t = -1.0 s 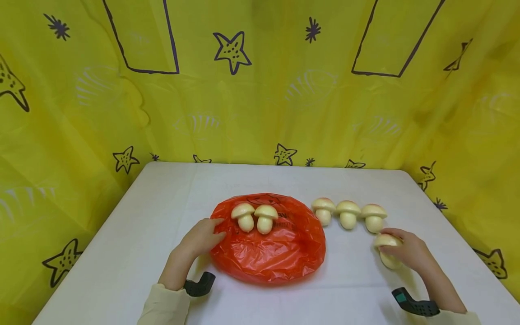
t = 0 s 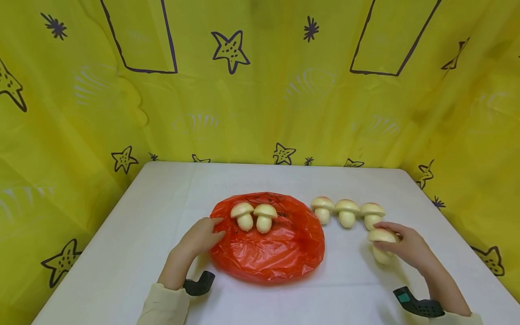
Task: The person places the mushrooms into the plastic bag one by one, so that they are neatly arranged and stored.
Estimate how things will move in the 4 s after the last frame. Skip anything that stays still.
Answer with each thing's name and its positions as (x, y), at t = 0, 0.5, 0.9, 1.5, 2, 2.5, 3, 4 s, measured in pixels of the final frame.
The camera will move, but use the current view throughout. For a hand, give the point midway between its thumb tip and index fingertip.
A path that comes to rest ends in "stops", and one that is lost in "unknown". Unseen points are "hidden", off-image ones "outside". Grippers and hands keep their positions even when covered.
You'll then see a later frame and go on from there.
cream toy mushroom: (382, 244) (373, 238) (367, 236) (354, 226) (347, 222) (334, 219) (321, 218) (295, 217)
right hand: (379, 236) (369, 230) (361, 229) (351, 218) (342, 214) (331, 212) (317, 211) (292, 210)

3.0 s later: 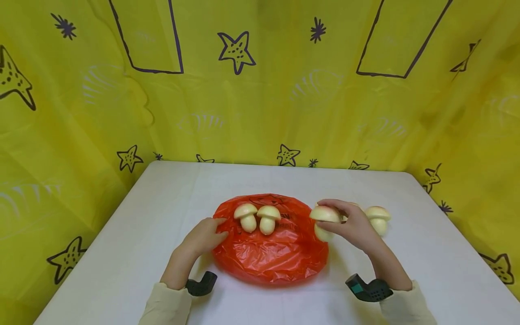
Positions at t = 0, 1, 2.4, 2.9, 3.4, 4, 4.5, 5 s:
cream toy mushroom: (325, 221) (298, 219) (287, 223) (284, 223) (282, 224) (284, 226) stops
right hand: (321, 213) (296, 212) (285, 216) (283, 216) (281, 217) (282, 215) (305, 206) (318, 202)

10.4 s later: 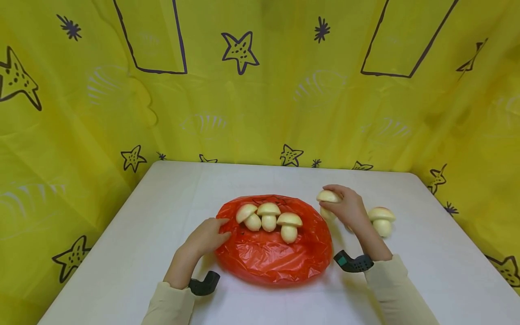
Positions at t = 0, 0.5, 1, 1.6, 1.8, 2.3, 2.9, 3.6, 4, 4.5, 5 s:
cream toy mushroom: (327, 204) (325, 207) (324, 209) (313, 216) (308, 217) (286, 226) (272, 232) (260, 234) (254, 237) (250, 239) (247, 240)
right hand: (328, 195) (324, 199) (322, 201) (311, 207) (305, 209) (282, 219) (268, 224) (256, 225) (250, 229) (247, 230) (247, 232)

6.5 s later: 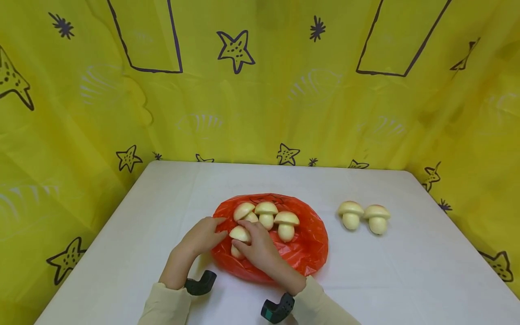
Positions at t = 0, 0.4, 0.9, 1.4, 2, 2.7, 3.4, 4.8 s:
right hand: (238, 232) (242, 236) (264, 221) (283, 209) (303, 198) (325, 194) (341, 193) (353, 201)

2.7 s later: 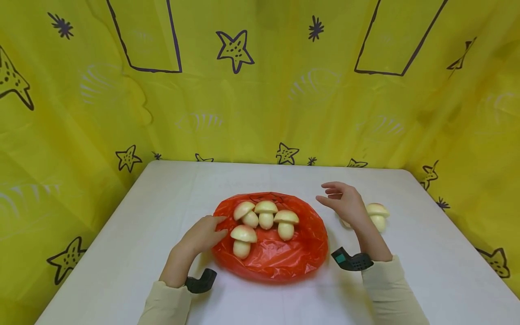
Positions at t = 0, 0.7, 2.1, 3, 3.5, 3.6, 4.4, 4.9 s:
right hand: (325, 192) (340, 191) (352, 200) (346, 205) (344, 207) (345, 206) (343, 205) (340, 207)

